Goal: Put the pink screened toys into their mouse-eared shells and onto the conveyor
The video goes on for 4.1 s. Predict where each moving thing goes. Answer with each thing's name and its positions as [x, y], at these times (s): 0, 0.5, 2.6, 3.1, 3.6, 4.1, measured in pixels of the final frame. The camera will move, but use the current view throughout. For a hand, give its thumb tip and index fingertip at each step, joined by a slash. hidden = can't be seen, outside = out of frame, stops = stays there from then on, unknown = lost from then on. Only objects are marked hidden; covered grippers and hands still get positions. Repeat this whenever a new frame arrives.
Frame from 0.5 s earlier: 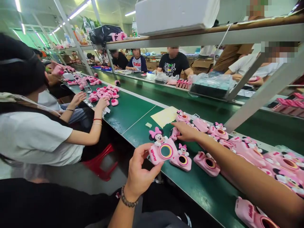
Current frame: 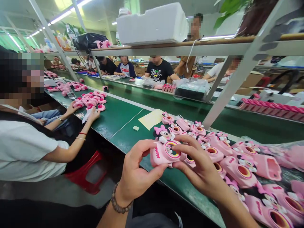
pink mouse-eared shell: [167, 152] [169, 156] [137, 146] hidden hidden hidden
pink mouse-eared shell: [189, 160] [189, 160] [189, 160] [168, 155] [164, 153] [166, 155]
left hand: [163, 165]/[157, 146] [162, 170]/[160, 153] [127, 156]/[136, 139] [164, 163]/[161, 150] [164, 160]/[161, 145] [164, 162]/[160, 148]
right hand: [177, 165]/[172, 151] [178, 165]/[174, 162] [177, 166]/[175, 160] [169, 160]/[170, 150] [163, 120]/[170, 113] [160, 121]/[167, 119]

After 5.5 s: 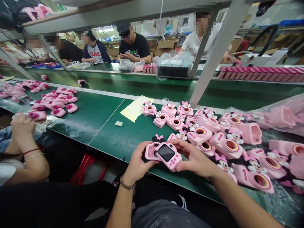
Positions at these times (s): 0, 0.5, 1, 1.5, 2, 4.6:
pink toy camera with screen: [168, 156] [156, 158] [158, 156] [162, 152] hidden hidden
pink mouse-eared shell: [152, 151] [153, 152] [163, 153] [165, 149] [178, 158] [234, 99]
pink mouse-eared shell: [177, 139] [177, 139] [177, 139] [177, 139] [177, 139] [202, 121]
right hand: [173, 170]/[166, 145] [161, 163]/[153, 150] [165, 164]/[166, 153] [169, 152]/[168, 147] [203, 168]/[194, 166] [204, 182]/[190, 182]

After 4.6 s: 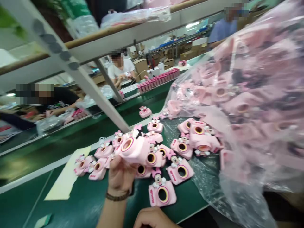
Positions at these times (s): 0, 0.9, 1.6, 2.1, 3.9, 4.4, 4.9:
pink mouse-eared shell: [133, 147] [123, 181] [127, 211] [121, 214] hidden hidden hidden
pink mouse-eared shell: [153, 160] [153, 160] [153, 160] [153, 160] [139, 145] [153, 157] [137, 174]
left hand: [118, 153]/[126, 145] [88, 217]/[86, 187] outside outside/[88, 222] unknown
right hand: outside outside outside [121, 200]/[120, 185] [133, 151]/[136, 149] [136, 161]/[137, 146] [133, 186]/[121, 169]

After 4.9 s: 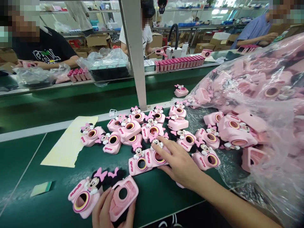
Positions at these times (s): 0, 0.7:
right hand: [162, 165]/[153, 146] [190, 144]/[190, 146]

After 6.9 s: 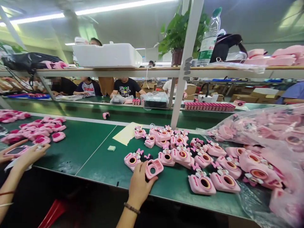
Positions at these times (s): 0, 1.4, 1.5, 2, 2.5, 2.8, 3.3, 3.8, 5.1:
pink mouse-eared shell: [154, 168] [147, 160] [145, 157] hidden hidden hidden [150, 173] [149, 173] [155, 171]
pink toy camera with screen: hidden hidden [113, 115] [113, 115] [115, 113] [129, 116] [152, 172] [152, 173] [155, 172]
left hand: [153, 176]/[148, 162] [139, 157]/[139, 152] [133, 149]/[133, 144] [83, 132]/[89, 137] [73, 135]/[83, 135] [129, 154]/[128, 145] [151, 184]/[151, 166] [152, 185]/[151, 167] [153, 182]/[149, 169]

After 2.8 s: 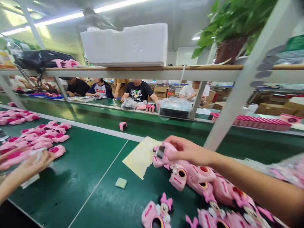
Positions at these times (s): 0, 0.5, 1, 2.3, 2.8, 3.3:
pink toy camera with screen: [164, 153] outside outside outside outside outside
left hand: [153, 211]/[150, 186] outside outside outside outside outside
right hand: [167, 159]/[164, 151] outside outside outside outside outside

